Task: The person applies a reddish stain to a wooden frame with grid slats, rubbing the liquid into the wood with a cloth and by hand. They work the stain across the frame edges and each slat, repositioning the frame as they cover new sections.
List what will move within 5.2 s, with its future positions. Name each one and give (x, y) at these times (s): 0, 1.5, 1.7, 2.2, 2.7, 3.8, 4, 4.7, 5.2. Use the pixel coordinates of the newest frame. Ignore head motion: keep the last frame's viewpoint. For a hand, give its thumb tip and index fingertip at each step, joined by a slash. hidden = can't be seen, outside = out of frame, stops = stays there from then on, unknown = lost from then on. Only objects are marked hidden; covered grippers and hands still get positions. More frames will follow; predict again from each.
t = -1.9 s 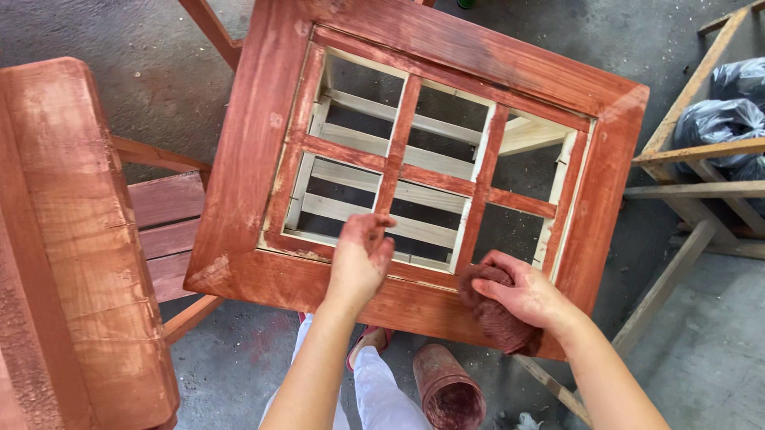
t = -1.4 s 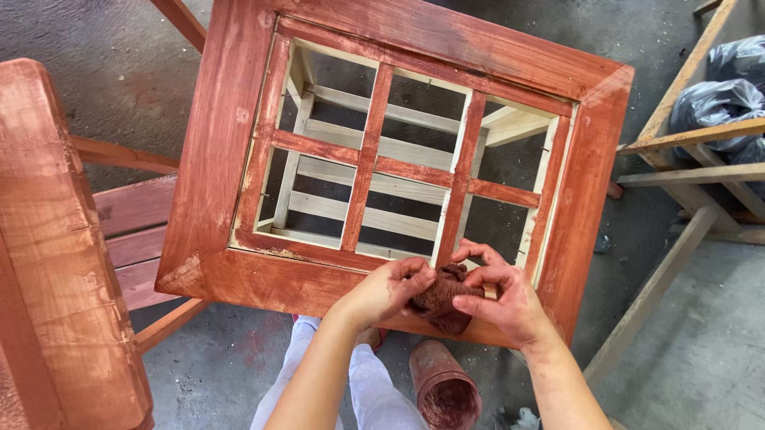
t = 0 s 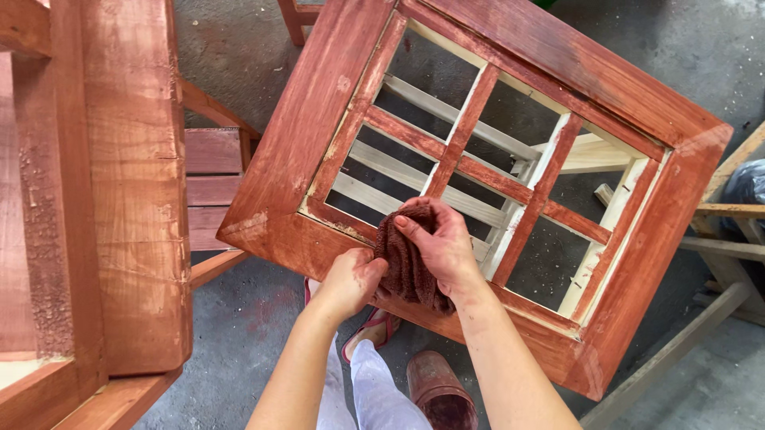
reddish-brown staining cloth: (410, 257) (416, 224) (417, 225) (430, 230) (411, 222) (446, 233) (449, 240) (452, 259) (560, 302)
left hand: (383, 261)/(379, 268) (293, 227)/(288, 211) (297, 227)/(290, 211) (295, 227)/(289, 213) (296, 227)/(289, 211) (314, 228)/(307, 211) (403, 202)/(414, 183) (470, 242)/(456, 222) (592, 308)/(569, 282)
right hand: (396, 220)/(401, 211) (301, 210)/(307, 199) (310, 211)/(320, 204) (355, 256)/(357, 227) (306, 219)/(302, 199) (374, 243)/(377, 237) (377, 247)/(382, 235) (367, 247)/(367, 229) (489, 305)/(489, 286)

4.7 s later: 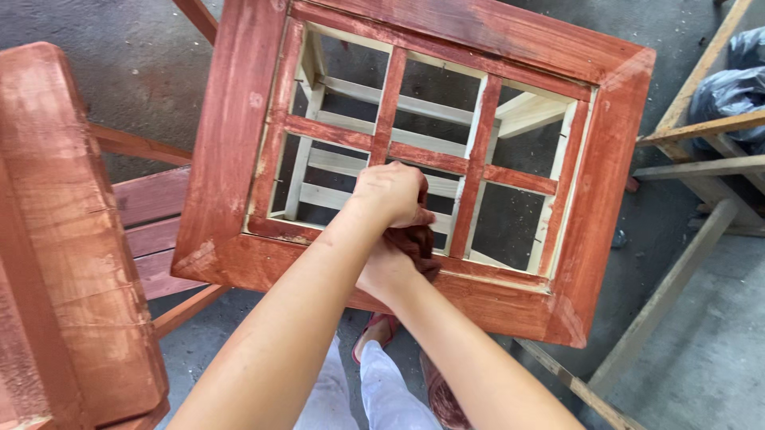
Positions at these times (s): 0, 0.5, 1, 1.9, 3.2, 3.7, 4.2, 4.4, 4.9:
reddish-brown staining cloth: (414, 242) (533, 259) (556, 269) (511, 263) (411, 265) (410, 261) (412, 263) (402, 252) (411, 260)
left hand: (427, 223)/(413, 206) (562, 259)/(537, 239) (577, 259)/(550, 238) (525, 254)/(499, 237) (505, 271)/(497, 257) (487, 282)/(504, 284) (485, 287)/(495, 284) (446, 285)/(464, 277) (496, 290)/(504, 282)
right hand: (327, 249)/(325, 232) (468, 279)/(464, 260) (508, 291)/(498, 274) (446, 283)/(442, 266) (573, 289)/(580, 283) (555, 280)/(559, 272) (550, 277)/(556, 268) (547, 276)/(554, 268) (538, 275)/(550, 267)

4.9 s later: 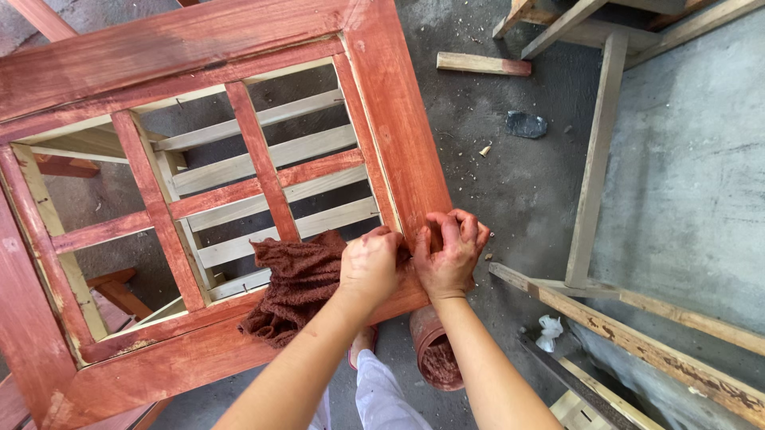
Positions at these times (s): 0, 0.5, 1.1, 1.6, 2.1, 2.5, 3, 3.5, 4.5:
reddish-brown staining cloth: (299, 282) (309, 260) (302, 265) (309, 274) (311, 277) (301, 275) (314, 243) (308, 234) (309, 232)
left hand: (396, 264)/(402, 251) (382, 186)/(378, 184) (368, 225)/(370, 206) (395, 269)/(400, 258) (395, 270)/(403, 262) (379, 228)/(376, 225) (382, 189)/(386, 165) (383, 150)/(377, 149) (377, 168)/(376, 160)

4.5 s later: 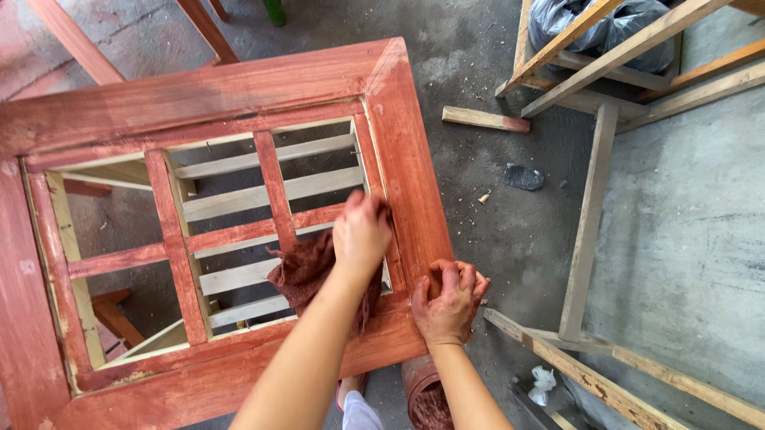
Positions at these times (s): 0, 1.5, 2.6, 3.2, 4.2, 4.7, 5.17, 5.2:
reddish-brown staining cloth: (313, 270) (423, 250) (383, 183) (401, 246) (417, 221) (395, 44) (404, 94) (408, 107)
left hand: (384, 213)/(383, 205) (381, 201)/(382, 193) (366, 115)/(364, 108) (377, 194)/(382, 187) (345, 217)/(341, 203) (321, 215)/(319, 200) (309, 218)/(307, 202) (310, 220)/(308, 204)
right hand: (425, 279)/(435, 269) (430, 285)/(454, 257) (373, 197)/(395, 181) (396, 261)/(417, 242) (398, 238)/(421, 205) (369, 59)/(395, 24) (398, 121)/(417, 82) (400, 134)/(419, 96)

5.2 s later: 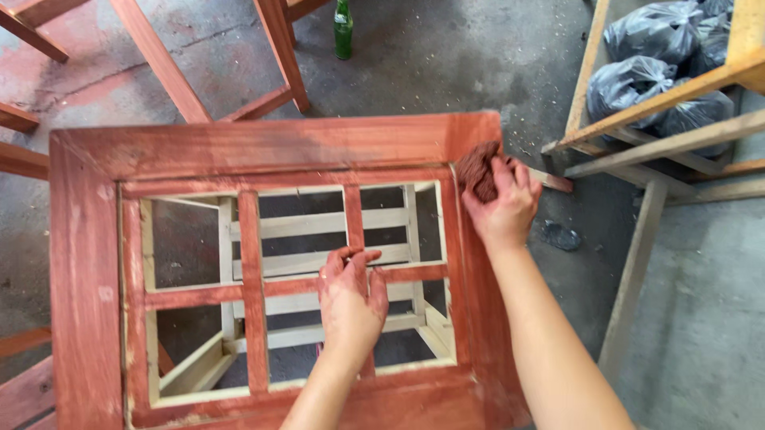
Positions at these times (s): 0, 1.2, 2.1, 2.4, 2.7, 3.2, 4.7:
reddish-brown staining cloth: (480, 170) (284, 416) (105, 390) (116, 318) (115, 246) (106, 137) (550, 121)
left hand: (378, 274)/(377, 257) outside/(154, 417) outside outside (150, 397)/(94, 392) (168, 343)/(112, 337) (207, 255)/(172, 229)
right hand: (467, 193)/(494, 161) outside/(253, 414) (90, 400)/(49, 382) (102, 350)/(68, 308) (116, 279)/(81, 238) (92, 164)/(69, 116) (531, 116)/(569, 115)

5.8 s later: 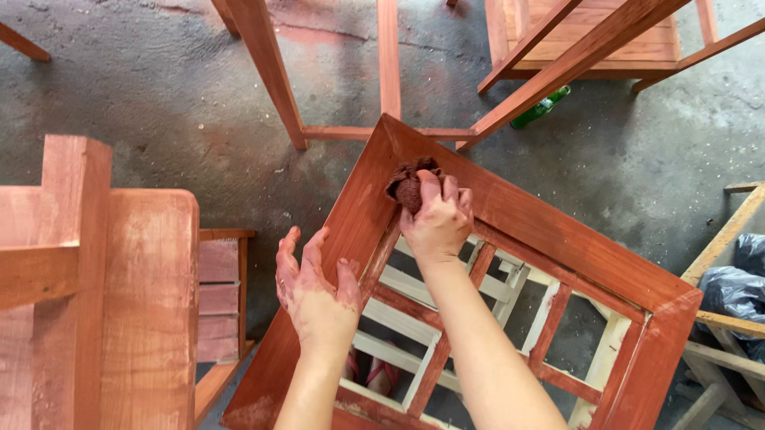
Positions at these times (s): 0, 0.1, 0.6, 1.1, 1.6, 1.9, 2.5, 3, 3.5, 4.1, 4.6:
reddish-brown staining cloth: (414, 186) (419, 190) (379, 256) (413, 202) (364, 287) (332, 356) (374, 416) (341, 394) (348, 405) (392, 415) (393, 420)
left hand: (345, 262)/(325, 230) (342, 263)/(322, 232) (304, 274)/(283, 245) (308, 280)/(286, 251) (292, 282)/(270, 254) (282, 298)/(259, 271) (282, 314)/(267, 292) (292, 366)/(287, 348) (291, 372)/(288, 355) (280, 361)/(276, 344) (297, 366)/(292, 350)
right hand: (412, 212)/(427, 177) (421, 217)/(428, 177) (380, 273)/(383, 249) (399, 215)/(427, 197) (373, 304)/(370, 288) (332, 372)/(329, 344) (358, 381)/(366, 356) (333, 351)/(332, 337) (327, 378)/(340, 334) (372, 410)/(355, 380) (357, 395)/(339, 368)

